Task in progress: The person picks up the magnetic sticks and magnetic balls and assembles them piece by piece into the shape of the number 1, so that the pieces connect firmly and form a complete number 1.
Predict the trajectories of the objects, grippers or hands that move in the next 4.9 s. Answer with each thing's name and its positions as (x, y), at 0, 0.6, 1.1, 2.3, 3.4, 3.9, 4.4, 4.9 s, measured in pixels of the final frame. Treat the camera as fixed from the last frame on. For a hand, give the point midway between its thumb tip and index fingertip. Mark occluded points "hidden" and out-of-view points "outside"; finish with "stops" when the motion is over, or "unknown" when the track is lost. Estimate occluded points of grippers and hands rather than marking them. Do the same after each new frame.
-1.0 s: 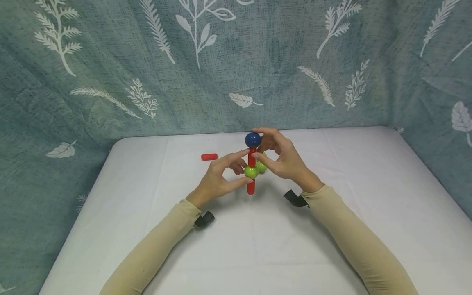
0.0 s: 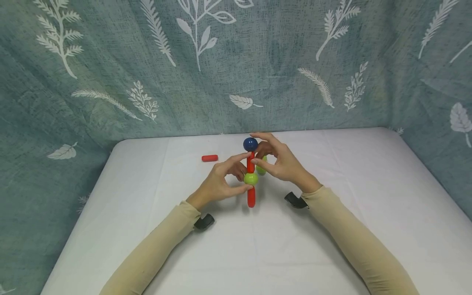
magnetic chain with blue ball, green ball and red sticks: (251, 178) (246, 183) (246, 185) (243, 185) (242, 175) stops
left hand: (255, 171) (251, 175) (250, 177) (247, 177) (247, 169) (247, 166) (247, 169) (245, 170)
right hand: (257, 149) (252, 160) (252, 166) (250, 174) (249, 166) stops

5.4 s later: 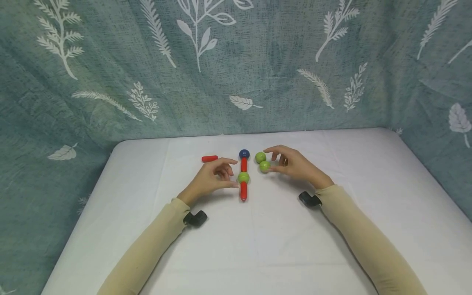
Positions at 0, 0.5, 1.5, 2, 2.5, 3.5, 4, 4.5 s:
green magnetic ball: (265, 166) (265, 167) (260, 172) (259, 172) (260, 183) (253, 205) (252, 206) (249, 206)
left hand: (243, 173) (241, 173) (255, 176) stops
right hand: (271, 161) (270, 166) (265, 171) (263, 172) (267, 183) (260, 206) (259, 206) (255, 206)

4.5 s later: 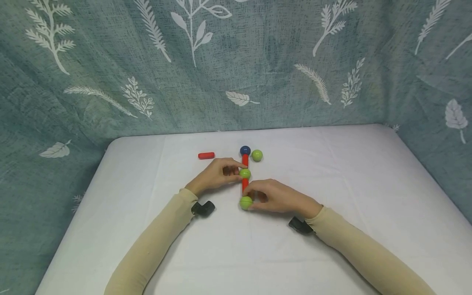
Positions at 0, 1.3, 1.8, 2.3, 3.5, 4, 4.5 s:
left hand: (249, 173) (248, 173) (248, 172) (248, 172) (248, 172) (220, 153) (213, 154)

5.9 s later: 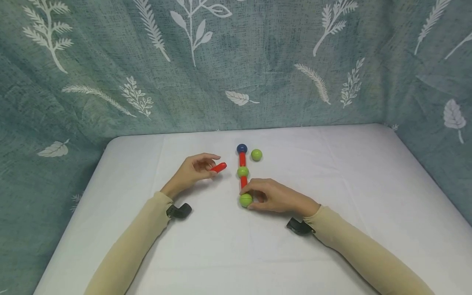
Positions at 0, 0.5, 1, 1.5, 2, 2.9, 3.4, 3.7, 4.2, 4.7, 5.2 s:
green magnetic ball: (246, 199) (245, 199) (243, 196) (242, 189) stops
red magnetic stick: (219, 168) (225, 186) (226, 192) (231, 198) (238, 206) (240, 204) (241, 204) stops
left hand: (223, 165) (231, 184) (233, 193) (236, 200) (244, 205) (246, 204) (247, 203) stops
right hand: (250, 201) (250, 199) (247, 195) (247, 189) stops

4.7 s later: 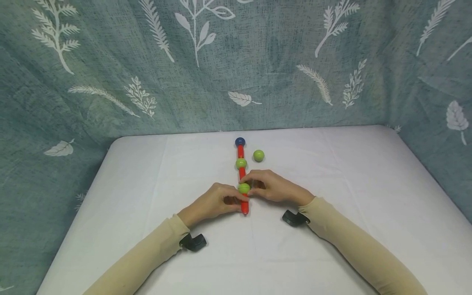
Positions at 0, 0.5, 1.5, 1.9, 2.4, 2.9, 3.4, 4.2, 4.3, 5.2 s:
right hand: (249, 189) (249, 189) (249, 188) (250, 188) (249, 188) (257, 175) (264, 164) (262, 156) stops

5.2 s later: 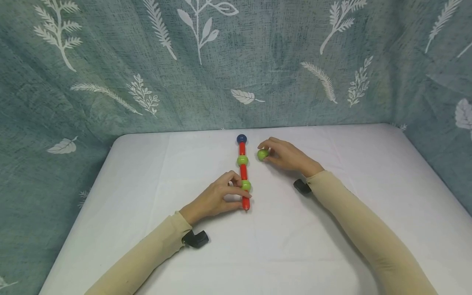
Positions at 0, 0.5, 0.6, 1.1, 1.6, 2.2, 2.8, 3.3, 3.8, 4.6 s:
green magnetic ball: (263, 154) (263, 162) (263, 165) (265, 169) (265, 173) (263, 189) (257, 198) (260, 194) (264, 184) (266, 183)
right hand: (266, 155) (267, 162) (267, 164) (268, 168) (270, 174) (268, 189) (262, 199) (265, 194) (267, 185) (268, 184)

